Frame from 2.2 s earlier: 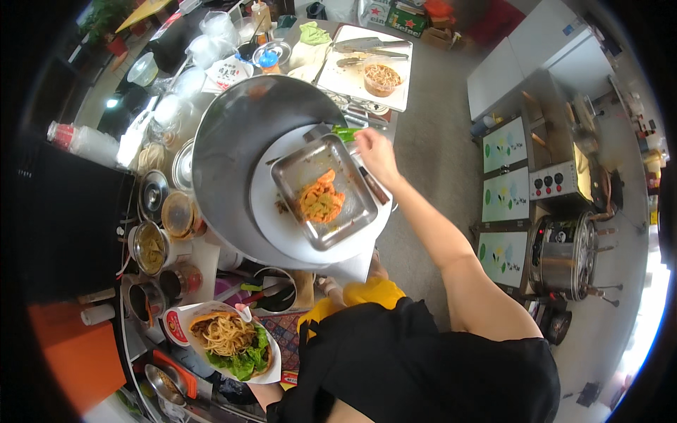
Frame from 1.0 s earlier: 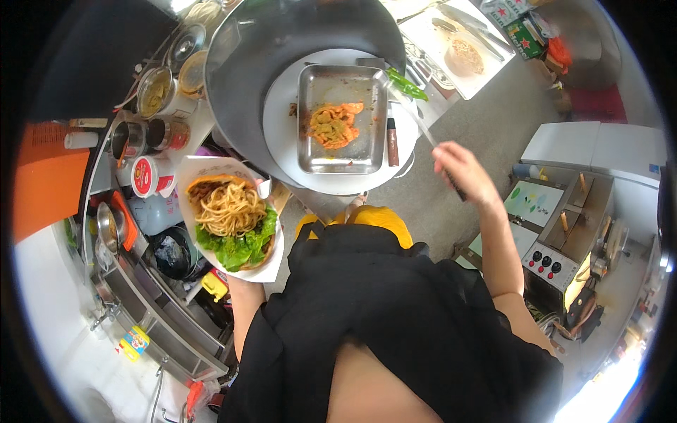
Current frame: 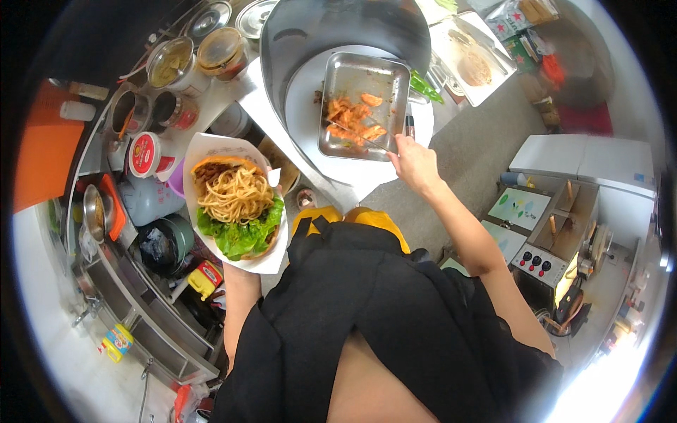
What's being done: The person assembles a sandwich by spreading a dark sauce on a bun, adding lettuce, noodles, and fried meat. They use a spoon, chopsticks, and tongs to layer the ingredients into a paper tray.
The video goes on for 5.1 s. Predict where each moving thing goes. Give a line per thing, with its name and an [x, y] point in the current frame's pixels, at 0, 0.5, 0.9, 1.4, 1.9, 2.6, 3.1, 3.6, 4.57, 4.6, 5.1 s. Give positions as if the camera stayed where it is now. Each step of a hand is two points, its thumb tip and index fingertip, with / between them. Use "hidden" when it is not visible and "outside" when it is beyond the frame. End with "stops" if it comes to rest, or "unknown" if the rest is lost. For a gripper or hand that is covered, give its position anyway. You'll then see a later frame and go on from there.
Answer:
noodle and lettuce sandwich in white paper tray: [235, 205] [236, 205] [237, 206] [236, 210] [234, 214] [236, 208] [229, 212] [219, 211] [231, 214] [230, 215] [237, 215]
long metal tongs: [374, 146] [397, 149] [394, 133] [398, 147] [383, 129] [389, 143] [396, 148] [403, 148] [390, 144] [389, 142] [381, 161]
orange fried meat pieces: [352, 119] [354, 122] [355, 115] [352, 119] [347, 126] [346, 122] [352, 126] [356, 122] [341, 121] [341, 120] [342, 130]
left hand: [204, 198]/[238, 165] [207, 198]/[240, 164] [215, 198]/[242, 168] [217, 202]/[237, 173] [215, 206]/[238, 177] [207, 203]/[239, 168] [200, 203]/[229, 169] [198, 208]/[226, 175] [207, 207]/[234, 173] [207, 207]/[233, 174] [206, 211]/[238, 177]
right hand: [392, 150]/[402, 144] [409, 169]/[417, 163] [406, 152]/[414, 145] [408, 164]/[417, 161] [397, 151]/[404, 146] [395, 151]/[400, 147] [395, 163]/[402, 157] [397, 163]/[401, 156] [397, 159]/[406, 154] [395, 156]/[404, 150] [398, 164]/[403, 158]

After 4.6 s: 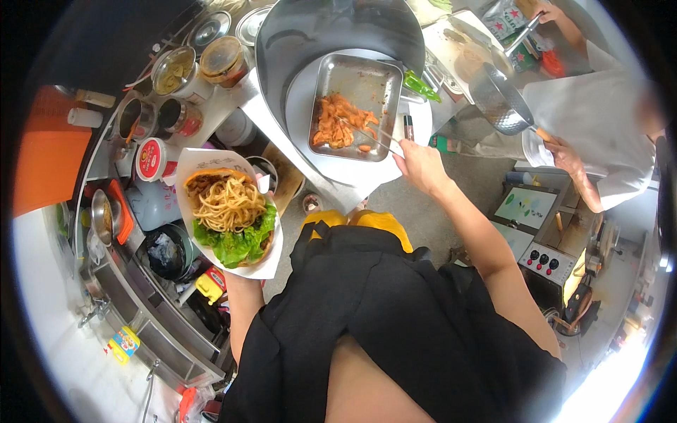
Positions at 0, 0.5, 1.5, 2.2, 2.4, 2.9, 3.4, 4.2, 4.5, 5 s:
noodle and lettuce sandwich in white paper tray: [230, 215] [236, 215] [234, 214] [234, 215] [234, 218] [234, 218] [236, 219] [241, 213] [251, 209] [321, 168]
long metal tongs: [385, 142] [379, 160] [392, 151] [379, 143] [388, 138] [384, 131] [402, 140] [392, 145] [375, 144] [395, 140]
left hand: [207, 207]/[232, 175] [207, 211]/[237, 178] [204, 209]/[235, 174] [209, 208]/[236, 177] [207, 211]/[236, 178] [204, 215]/[233, 179] [213, 206]/[238, 173] [215, 206]/[244, 175] [220, 204]/[255, 171] [286, 156]/[323, 139]
right hand: [395, 156]/[404, 150] [398, 165]/[403, 159] [407, 170]/[413, 165] [394, 156]/[401, 150] [406, 161]/[413, 156] [400, 153]/[408, 149] [416, 165]/[423, 161] [413, 162]/[417, 146] [394, 153]/[399, 147] [411, 156]/[417, 155]

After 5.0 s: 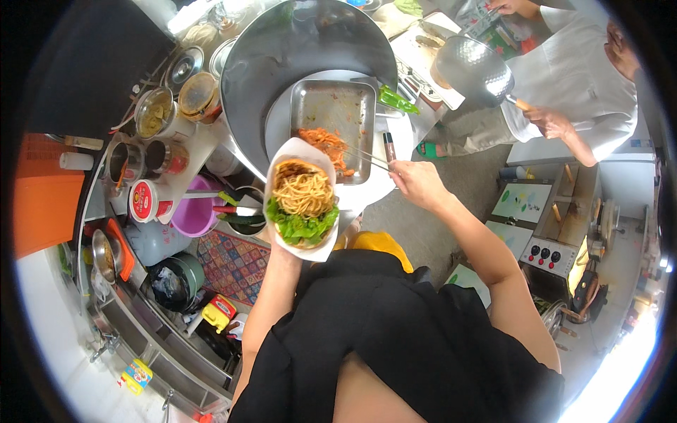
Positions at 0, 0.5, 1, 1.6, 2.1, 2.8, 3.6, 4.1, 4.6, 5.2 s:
noodle and lettuce sandwich in white paper tray: [303, 200] [318, 154] [317, 144] [316, 148] [318, 145] [325, 145] [326, 146] [336, 148] [303, 132] [261, 216]
long metal tongs: [374, 161] [395, 134] [367, 167] [385, 142] [400, 148] [402, 138] [404, 156] [395, 179] [542, 344] [380, 171]
orange fried meat pieces: [327, 148] [337, 99] [312, 143] [315, 148] [316, 145] [322, 144] [318, 148] [335, 156] [303, 134] [261, 221]
left hand: [268, 193]/[301, 172] [293, 151]/[317, 133] [288, 139]/[316, 122] [280, 140]/[316, 124] [280, 136]/[318, 119] [285, 135]/[324, 122] [291, 138]/[324, 122] [295, 140]/[333, 128] [314, 127]/[344, 130] [228, 207]/[266, 183]
right hand: [392, 175]/[398, 172] [428, 173]/[431, 159] [416, 198]/[414, 174] [441, 171]/[439, 153] [454, 174]/[448, 144] [448, 162]/[443, 143] [470, 186]/[465, 163] [443, 213]/[445, 191] [515, 338]/[518, 333] [399, 197]/[408, 179]

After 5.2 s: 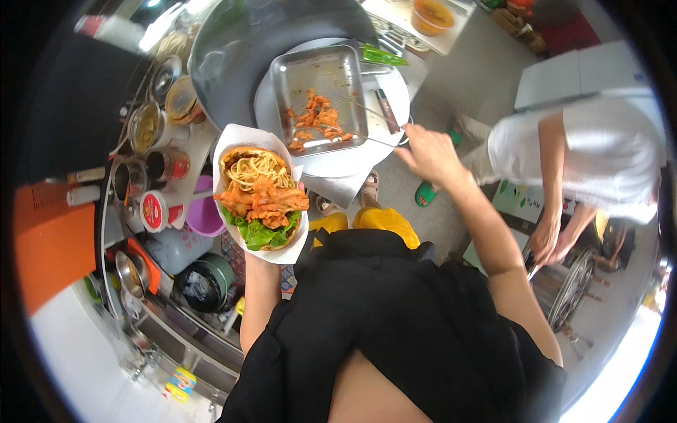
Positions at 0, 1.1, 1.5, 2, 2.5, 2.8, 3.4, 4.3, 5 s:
noodle and lettuce sandwich in white paper tray: [260, 196] [298, 161] [303, 130] [308, 108] [301, 124] [312, 130] [311, 119] stops
long metal tongs: [377, 127] [368, 106] [395, 68] [376, 85] [387, 52] [373, 93] [382, 88] [404, 103] [380, 134]
orange fried meat pieces: [261, 200] [301, 167] [306, 134] [297, 103] [303, 121] [313, 126] [303, 113] [302, 117] [297, 122]
left hand: [226, 193]/[259, 162] [261, 163]/[292, 134] [261, 131]/[296, 104] [275, 112]/[300, 87] [274, 121]/[298, 98] [279, 129]/[304, 105] [277, 118]/[304, 95] [276, 120]/[302, 95] [273, 125]/[304, 97]
right hand: [402, 151]/[408, 130] [398, 114]/[401, 109] [427, 85]/[424, 74] [432, 89]/[420, 71] [430, 65]/[425, 51] [411, 95]/[411, 81] [429, 103]/[425, 88] [470, 126]/[464, 109] [442, 152]/[433, 132]

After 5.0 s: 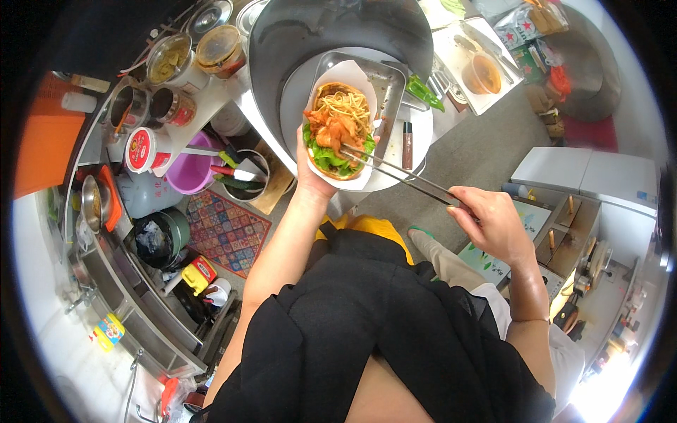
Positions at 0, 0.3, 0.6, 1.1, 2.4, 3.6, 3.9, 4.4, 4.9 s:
noodle and lettuce sandwich in white paper tray: [340, 127] [331, 135] [301, 177] [288, 187] [295, 174] [320, 154] [331, 128] [344, 118] [341, 123]
long metal tongs: [407, 176] [446, 148] [402, 136] [389, 142] [382, 147] [408, 132] [427, 118] [407, 144] [410, 132]
orange fried meat pieces: [333, 130] [328, 141] [298, 189] [285, 199] [292, 184] [316, 162] [331, 130] [341, 125] [339, 124]
left hand: [303, 120]/[343, 104] [295, 128]/[334, 110] [263, 167]/[303, 146] [244, 188]/[288, 157] [268, 166]/[303, 145] [285, 145]/[325, 127] [299, 120]/[330, 102] [308, 109]/[342, 97] [308, 115]/[347, 99]
right hand: [456, 214]/[456, 193] [483, 195]/[485, 177] [432, 159]/[436, 155] [431, 151]/[430, 136] [409, 160]/[416, 147] [433, 155]/[438, 149] [452, 156]/[454, 138] [445, 173]/[443, 154] [469, 172]/[464, 139]

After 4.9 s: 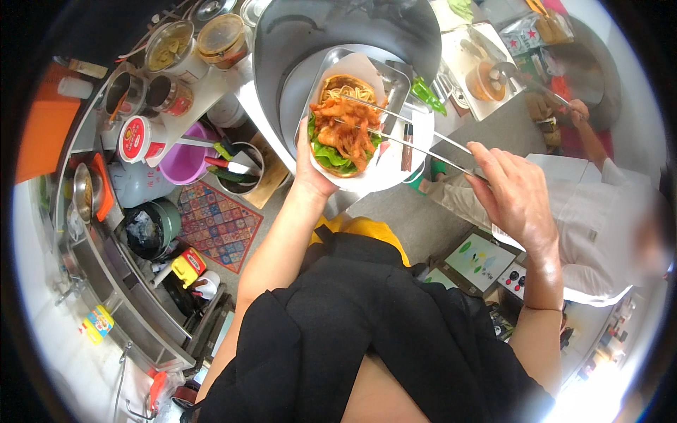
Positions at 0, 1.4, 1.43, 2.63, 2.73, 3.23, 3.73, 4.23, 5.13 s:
noodle and lettuce sandwich in white paper tray: [346, 122] hidden hidden [341, 112] [338, 113] [309, 161] [286, 199] [288, 194] [319, 151]
long metal tongs: [418, 137] [400, 142] [399, 141] [396, 141] [398, 143] [423, 136] [364, 146] [368, 148] [417, 132]
orange fried meat pieces: [346, 124] [340, 115] [339, 115] [338, 112] [338, 117] [309, 173] [288, 210] [290, 203] [318, 159]
right hand: [474, 182]/[473, 149] [476, 180]/[467, 149] [472, 181]/[462, 149] [466, 173]/[464, 156] [471, 177]/[470, 156] [445, 156]/[452, 144] [388, 164]/[395, 153] [399, 166]/[399, 161] [451, 168]/[453, 160]

